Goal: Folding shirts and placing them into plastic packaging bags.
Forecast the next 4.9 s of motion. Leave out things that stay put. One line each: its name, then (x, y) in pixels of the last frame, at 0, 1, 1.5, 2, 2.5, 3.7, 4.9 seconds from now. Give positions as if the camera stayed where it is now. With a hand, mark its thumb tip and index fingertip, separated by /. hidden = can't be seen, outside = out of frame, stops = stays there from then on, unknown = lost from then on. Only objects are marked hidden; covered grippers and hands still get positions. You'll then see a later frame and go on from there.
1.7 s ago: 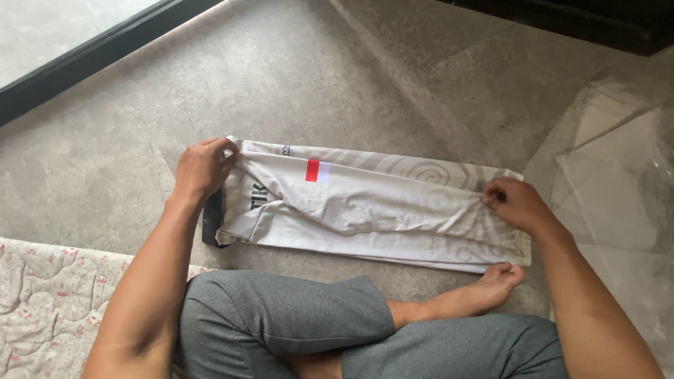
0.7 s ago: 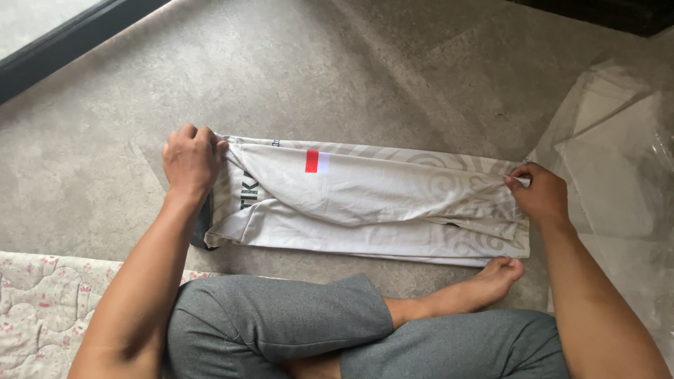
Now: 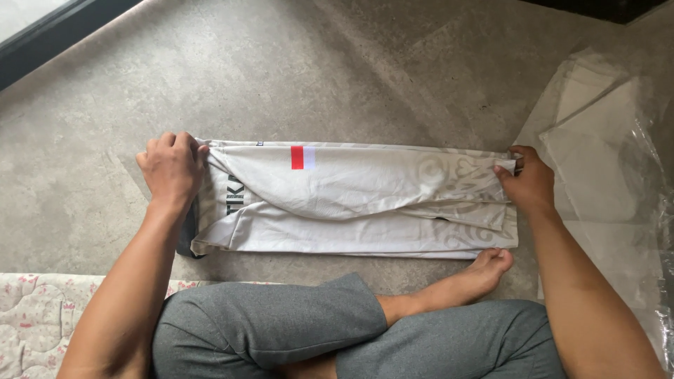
white long-sleeved shirt with black collar: (353, 199) (354, 199) (355, 200) (325, 186) (331, 171) (325, 176) (336, 192)
left hand: (205, 144)/(192, 151) (295, 181)/(265, 135) (294, 182)/(263, 136) (246, 163)/(206, 122) (260, 181)/(216, 140) (237, 187)/(235, 178) (269, 227)/(261, 210)
right hand: (500, 172)/(513, 152) (514, 170)/(534, 155) (494, 165)/(523, 133) (477, 186)/(492, 174) (487, 177)/(497, 177) (470, 197)/(469, 186) (481, 216)/(481, 199)

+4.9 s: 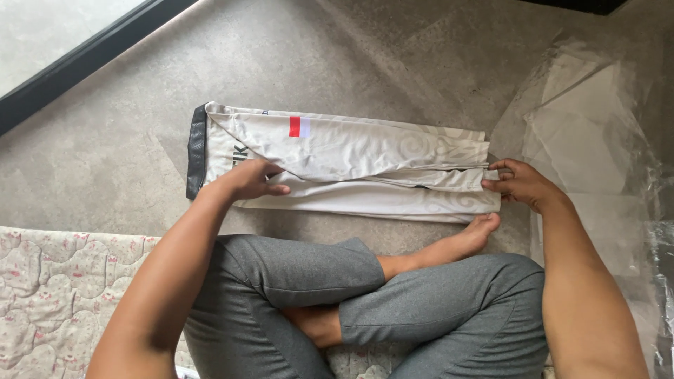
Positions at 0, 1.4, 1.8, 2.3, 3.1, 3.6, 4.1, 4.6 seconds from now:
white long-sleeved shirt with black collar: (345, 164) (348, 162) (347, 167) (348, 163) (352, 162) (347, 163) (351, 159) (357, 149)
left hand: (284, 194)/(277, 181) (282, 200)/(300, 188) (278, 186)/(291, 174) (281, 165)/(282, 151) (289, 160)/(284, 149) (273, 169)/(268, 155) (254, 181)/(254, 161) (229, 195)/(234, 171)
right hand: (486, 186)/(487, 172) (336, 209)/(327, 166) (394, 225)/(395, 216) (476, 207)/(478, 197) (494, 172)/(491, 162) (488, 172)/(502, 148) (486, 182)/(511, 143) (495, 182)/(523, 139)

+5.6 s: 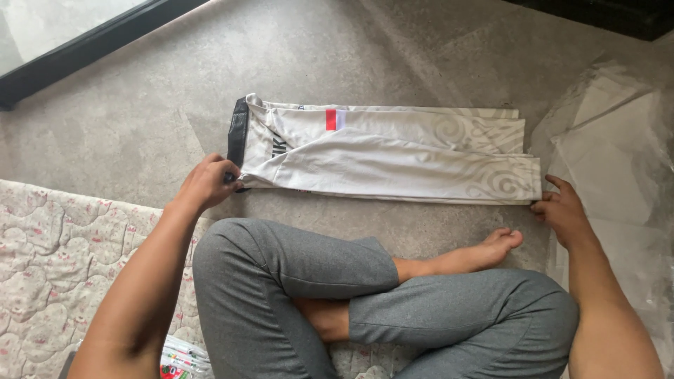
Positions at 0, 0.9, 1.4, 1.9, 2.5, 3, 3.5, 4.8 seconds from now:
left hand: (239, 187)/(236, 177) (241, 186)/(237, 180) (267, 184)/(268, 170) (268, 177)/(263, 177) (256, 176)/(253, 173) (257, 182)/(239, 173) (227, 194)/(229, 177) (323, 144)/(303, 104)
right hand: (536, 208)/(547, 178) (532, 206)/(551, 186) (535, 185)/(552, 171) (533, 185)/(547, 169) (536, 181)/(544, 175) (507, 186)/(522, 161) (475, 195)/(493, 160) (509, 162)/(527, 140)

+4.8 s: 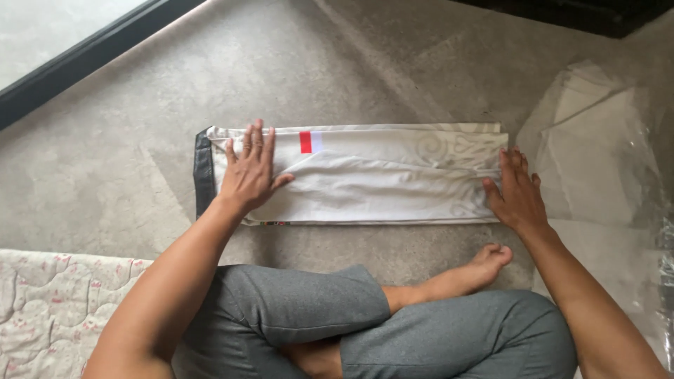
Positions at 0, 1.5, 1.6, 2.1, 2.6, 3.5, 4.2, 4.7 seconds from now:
white long-sleeved shirt with black collar: (353, 175) (297, 183) (296, 184) (293, 185) (295, 183) (316, 186) (332, 184) (331, 175)
left hand: (293, 174)/(268, 132) (283, 177)/(286, 159) (283, 178)/(284, 162) (277, 175)/(275, 166) (274, 174)/(273, 160) (319, 208)/(319, 158) (280, 183)/(264, 133) (290, 173)/(294, 158)
right hand: (487, 179)/(503, 154) (441, 207)/(445, 198) (443, 201)/(445, 193) (446, 199)/(447, 188) (448, 194)/(447, 173) (423, 236)/(416, 203) (454, 218)/(453, 185) (472, 182)/(490, 174)

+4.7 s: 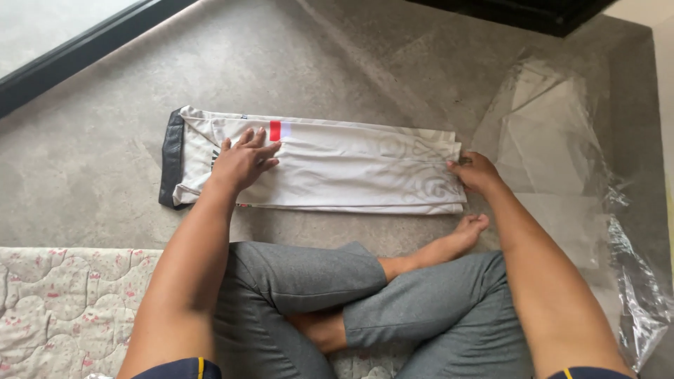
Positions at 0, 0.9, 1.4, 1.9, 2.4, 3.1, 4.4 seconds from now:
white long-sleeved shirt with black collar: (316, 164) (273, 171) (279, 169) (277, 167) (264, 168) (262, 167) (281, 169)
left hand: (278, 162)/(280, 148) (333, 201)/(330, 159) (375, 204)/(361, 165) (381, 168)/(376, 158) (366, 163)/(355, 156) (343, 164)/(337, 153) (340, 173)/(331, 154)
right hand: (446, 165)/(462, 158) (404, 174)/(418, 165) (402, 166)/(413, 161) (397, 163)/(412, 127) (389, 172)/(400, 129) (378, 183)/(370, 172) (354, 194)/(364, 159)

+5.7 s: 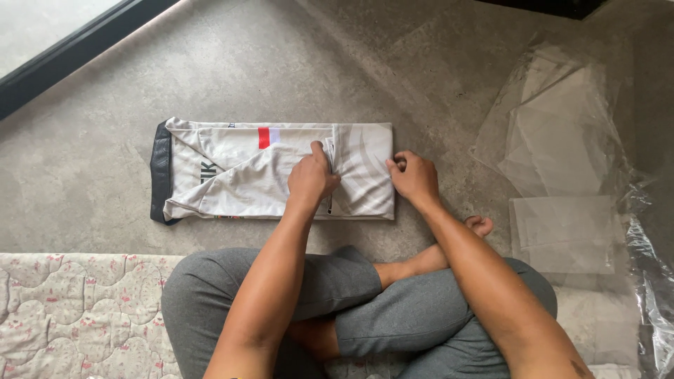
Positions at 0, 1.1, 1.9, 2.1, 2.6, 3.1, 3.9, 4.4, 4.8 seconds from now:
white long-sleeved shirt with black collar: (274, 172) (289, 173) (346, 193) (330, 193) (328, 190) (350, 182) (350, 178) (353, 177) (363, 165)
left hand: (335, 174)/(319, 152) (389, 180)/(361, 149) (400, 171)/(388, 147) (372, 157)/(370, 160) (345, 166)/(330, 162) (368, 162)/(366, 161) (348, 159)/(348, 160) (351, 164)/(332, 154) (347, 156)/(331, 142)
right hand: (389, 162)/(396, 159) (392, 163)/(399, 162) (423, 168)/(430, 162) (386, 182)/(392, 176) (378, 189)/(380, 175) (368, 210)/(375, 160) (366, 202)/(364, 185) (362, 212)/(362, 187) (370, 195)/(365, 182)

